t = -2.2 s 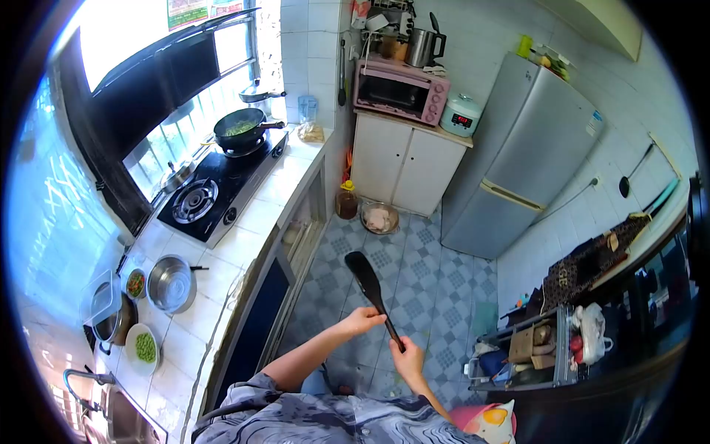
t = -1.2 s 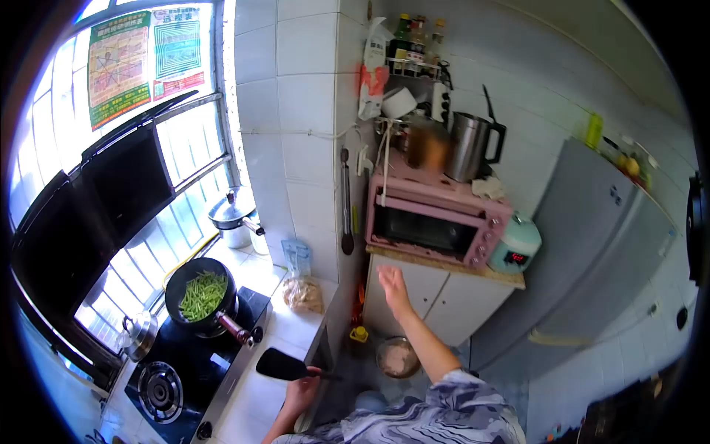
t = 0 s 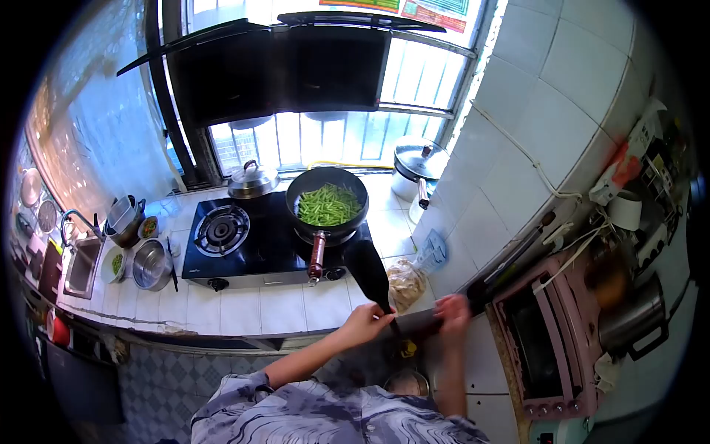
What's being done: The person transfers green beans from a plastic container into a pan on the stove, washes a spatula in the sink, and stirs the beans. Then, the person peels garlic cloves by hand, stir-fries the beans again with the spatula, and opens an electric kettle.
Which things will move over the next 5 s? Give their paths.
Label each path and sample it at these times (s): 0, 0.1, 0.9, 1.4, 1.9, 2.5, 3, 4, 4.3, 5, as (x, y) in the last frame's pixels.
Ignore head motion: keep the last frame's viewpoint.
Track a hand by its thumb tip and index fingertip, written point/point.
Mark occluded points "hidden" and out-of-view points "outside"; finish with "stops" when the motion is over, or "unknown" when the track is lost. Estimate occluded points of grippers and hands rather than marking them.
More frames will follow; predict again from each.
black spatula: (376, 287) (371, 274) (351, 209) (354, 216) (354, 216) (354, 216) (354, 216) (346, 216) (325, 209) (348, 192)
left hand: (388, 318)/(387, 314) (384, 304)/(380, 302) (316, 257)/(319, 260) (322, 256)/(325, 253) (324, 253)/(327, 252) (308, 248)/(312, 249) (265, 157)/(265, 146) (274, 131)/(274, 115) (271, 199)/(263, 181) (326, 256)/(329, 255)
right hand: (449, 301)/(446, 303) (394, 325)/(398, 314) (385, 196)/(380, 195) (388, 195)/(390, 189) (378, 122)/(379, 114) (380, 126)/(385, 124) (389, 194)/(399, 191) (369, 216)/(379, 206) (337, 207)/(332, 202) (357, 196)/(357, 199)

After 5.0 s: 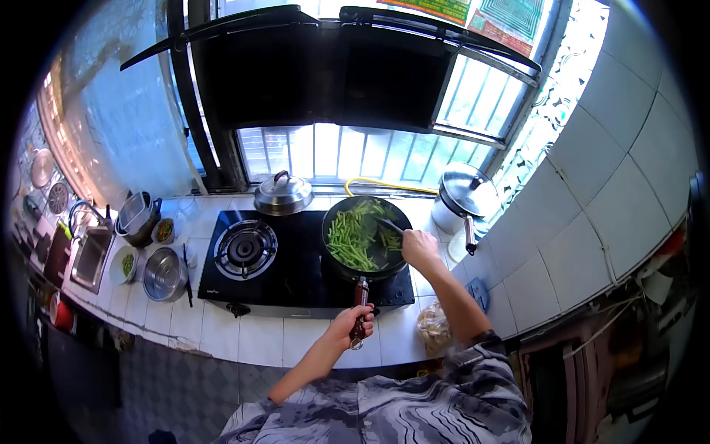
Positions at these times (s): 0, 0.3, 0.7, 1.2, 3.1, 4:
black spatula: (393, 228) (377, 248) (385, 239) (380, 232) (370, 242) (378, 227)
right hand: (409, 243)/(408, 245) (408, 254)/(407, 253) (413, 249)/(414, 248) (404, 239)/(407, 243) (400, 246)/(390, 245) (394, 243)/(393, 242)

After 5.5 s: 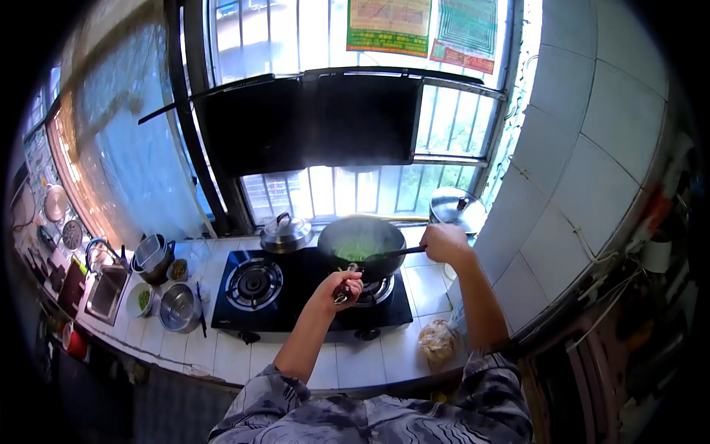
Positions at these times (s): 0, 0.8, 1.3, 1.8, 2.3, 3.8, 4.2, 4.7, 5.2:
black spatula: (395, 253) (381, 278) (388, 281) stops
black wok with wooden handle: (362, 248) (363, 265) stops
green bean piece: hidden (300, 358) (298, 361) (279, 356) (173, 337) hidden hidden hidden hidden
green bean piece: hidden (320, 318) (320, 318) (250, 332) (179, 340) hidden hidden hidden hidden
left hand: (358, 272)/(351, 275) (366, 320)/(368, 320) (305, 370)/(299, 368) (287, 358)/(289, 358) (180, 340)/(185, 338) (106, 281)/(108, 284) (105, 287)/(107, 289) (93, 283)/(94, 283) (102, 313)/(104, 312)
right hand: (435, 247)/(427, 247) (407, 298)/(398, 284) (343, 337)/(339, 331) (316, 322)/(322, 317) (180, 344)/(181, 336) (123, 247)/(126, 247) (125, 249)/(128, 249) (122, 251)/(125, 252) (113, 357)/(117, 355)

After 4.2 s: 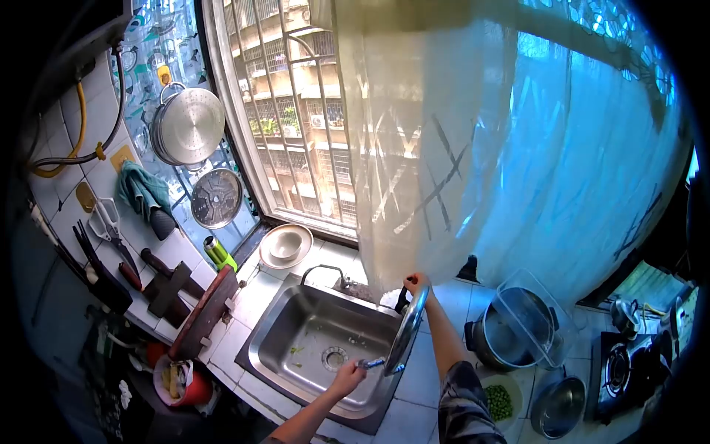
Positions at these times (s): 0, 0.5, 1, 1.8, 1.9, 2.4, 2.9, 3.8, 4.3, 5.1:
left hand: (363, 367)/(366, 369) (337, 365)/(337, 362) (358, 422)/(359, 419) unknown
right hand: (404, 280)/(407, 280) (425, 298)/(427, 297) outside unknown

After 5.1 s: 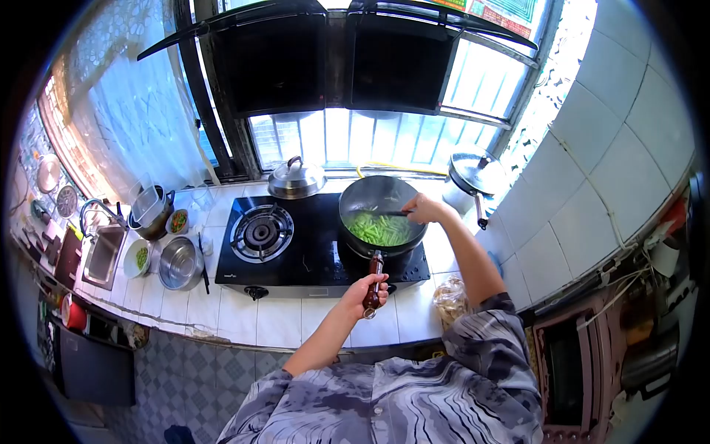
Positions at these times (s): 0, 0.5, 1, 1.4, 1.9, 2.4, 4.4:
black spatula: (388, 213) (407, 227) (407, 213) (415, 196) (406, 228) (412, 228) (407, 216)
right hand: (411, 214)/(406, 209) (424, 219)/(423, 216) (411, 220)/(422, 221) (434, 199)/(433, 199) (439, 215)/(435, 217) (429, 216)/(430, 213) (425, 207)/(427, 203)

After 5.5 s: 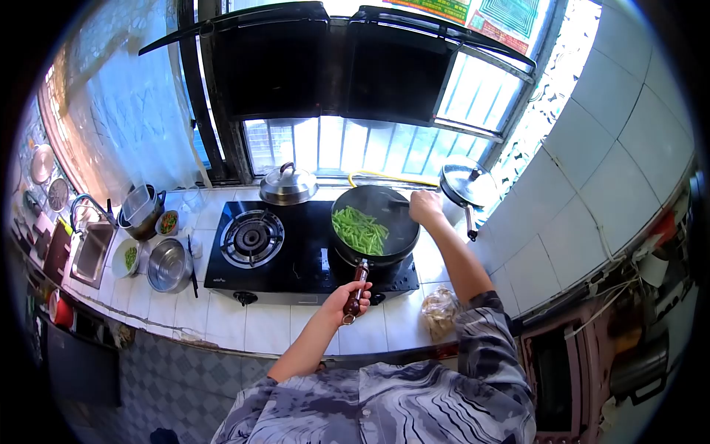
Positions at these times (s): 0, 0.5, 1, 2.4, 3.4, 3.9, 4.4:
black spatula: (401, 203) (403, 235) (407, 221) hidden hidden hidden hidden
black wok with wooden handle: (375, 224) (375, 223) (374, 224) (339, 248) hidden hidden hidden
left hand: (363, 282)/(370, 285) (363, 283)/(369, 286) (363, 282)/(369, 286) (243, 366)/(247, 371) unknown
right hand: (414, 209)/(416, 207) (430, 221)/(429, 221) (412, 207)/(413, 207) (369, 261)/(368, 238) unknown

